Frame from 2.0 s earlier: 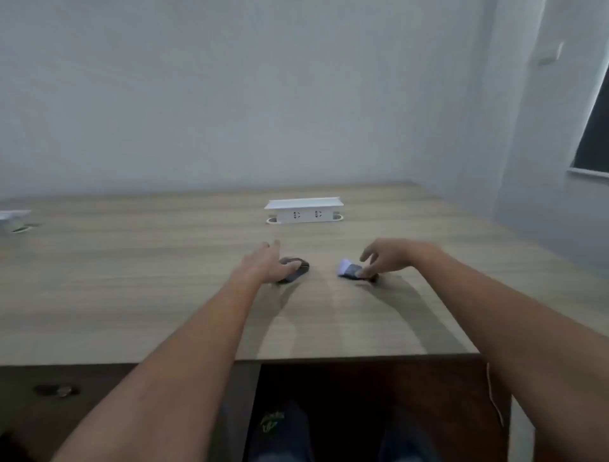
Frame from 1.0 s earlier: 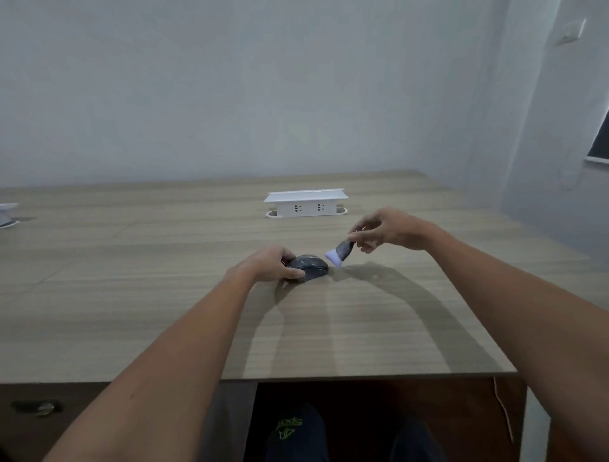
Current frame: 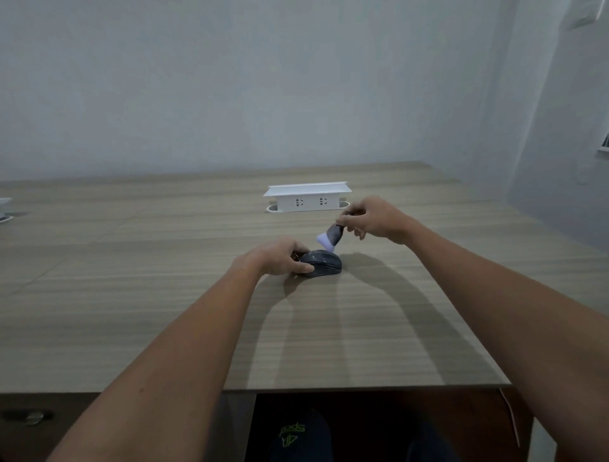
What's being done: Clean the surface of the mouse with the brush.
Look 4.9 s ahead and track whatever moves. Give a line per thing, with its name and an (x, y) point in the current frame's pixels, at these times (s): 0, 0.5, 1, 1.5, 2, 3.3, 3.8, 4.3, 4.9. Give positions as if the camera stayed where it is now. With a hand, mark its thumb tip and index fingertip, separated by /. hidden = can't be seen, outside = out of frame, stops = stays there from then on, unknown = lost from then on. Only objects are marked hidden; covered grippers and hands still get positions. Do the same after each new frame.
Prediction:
small black-handled brush with pale purple bristles: (334, 233) (347, 239) (339, 243) (340, 235) (352, 242) (335, 240) (340, 233) (353, 241) (353, 241)
right hand: (341, 221)/(343, 227) (347, 226)/(349, 232) (346, 232)/(348, 238) (344, 226)/(344, 231) (354, 234)/(353, 240) (342, 230)/(343, 236) (345, 225)/(348, 232) (352, 231)/(353, 238) (355, 234)/(354, 238)

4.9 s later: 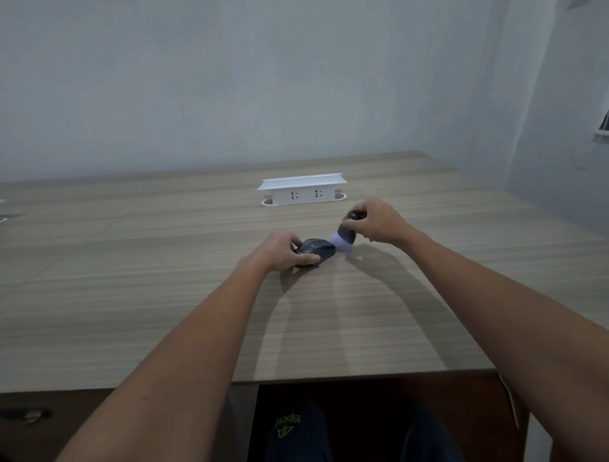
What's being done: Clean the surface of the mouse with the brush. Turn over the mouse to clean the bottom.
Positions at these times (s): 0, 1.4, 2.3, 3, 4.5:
left hand: (317, 256)/(304, 257) (311, 241)/(312, 242) (311, 239)/(309, 240) (310, 238)/(307, 238) (308, 256)/(312, 226)
right hand: (349, 224)/(348, 229) (343, 234)/(342, 238) (340, 232)/(338, 236) (345, 230)/(347, 236) (345, 210)/(351, 220)

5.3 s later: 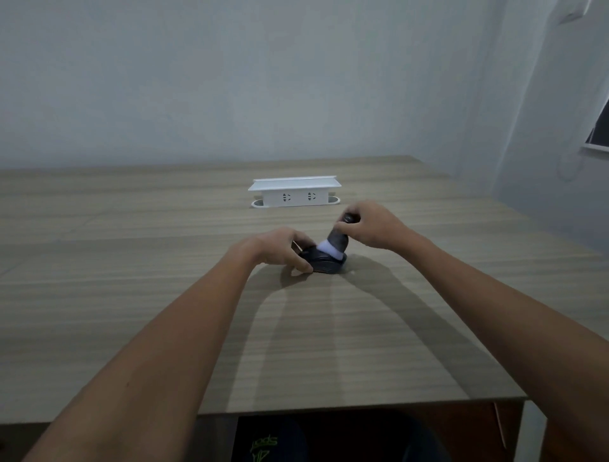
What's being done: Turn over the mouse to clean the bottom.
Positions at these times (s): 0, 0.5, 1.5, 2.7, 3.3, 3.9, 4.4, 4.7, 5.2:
small black-handled brush with pale purple bristles: (338, 238) (338, 233) (346, 233) (359, 237) (356, 247) (352, 250) (341, 255) stops
left hand: (309, 271)/(316, 253) (320, 275)/(316, 259) (320, 276)/(314, 259) (322, 278)/(315, 262) (316, 249)/(319, 240) stops
right hand: (340, 225)/(342, 231) (336, 221)/(342, 228) (346, 221)/(349, 230) (356, 224)/(363, 233) (357, 238)/(353, 240) (350, 242)/(348, 244) (342, 246)/(339, 248) stops

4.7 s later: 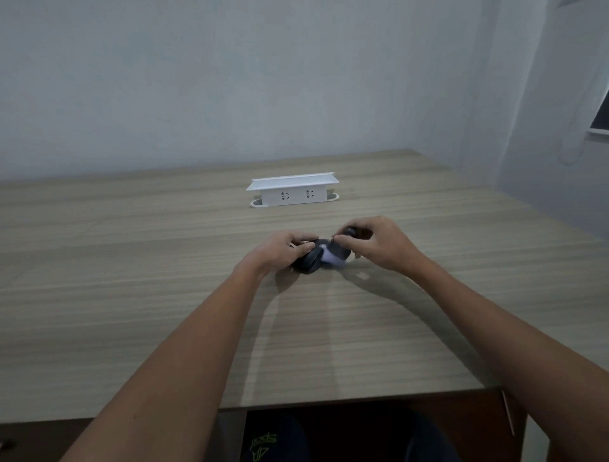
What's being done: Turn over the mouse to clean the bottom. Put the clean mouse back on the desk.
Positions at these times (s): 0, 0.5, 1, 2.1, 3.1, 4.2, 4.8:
small black-handled brush with pale purple bristles: (341, 248) (339, 250) (332, 252) (328, 259) (339, 232) (343, 258) (350, 235)
left hand: (310, 246)/(317, 240) (310, 246)/(317, 240) (310, 247)/(315, 241) (309, 245)/(315, 239) (302, 250)/(306, 245) (317, 278)/(325, 243) (296, 267)/(293, 250)
right hand: (340, 239)/(338, 241) (337, 241)/(336, 243) (332, 242)/(332, 244) (328, 247)/(329, 250) (340, 221)/(344, 227) (346, 245)/(350, 250) (358, 234)/(350, 231)

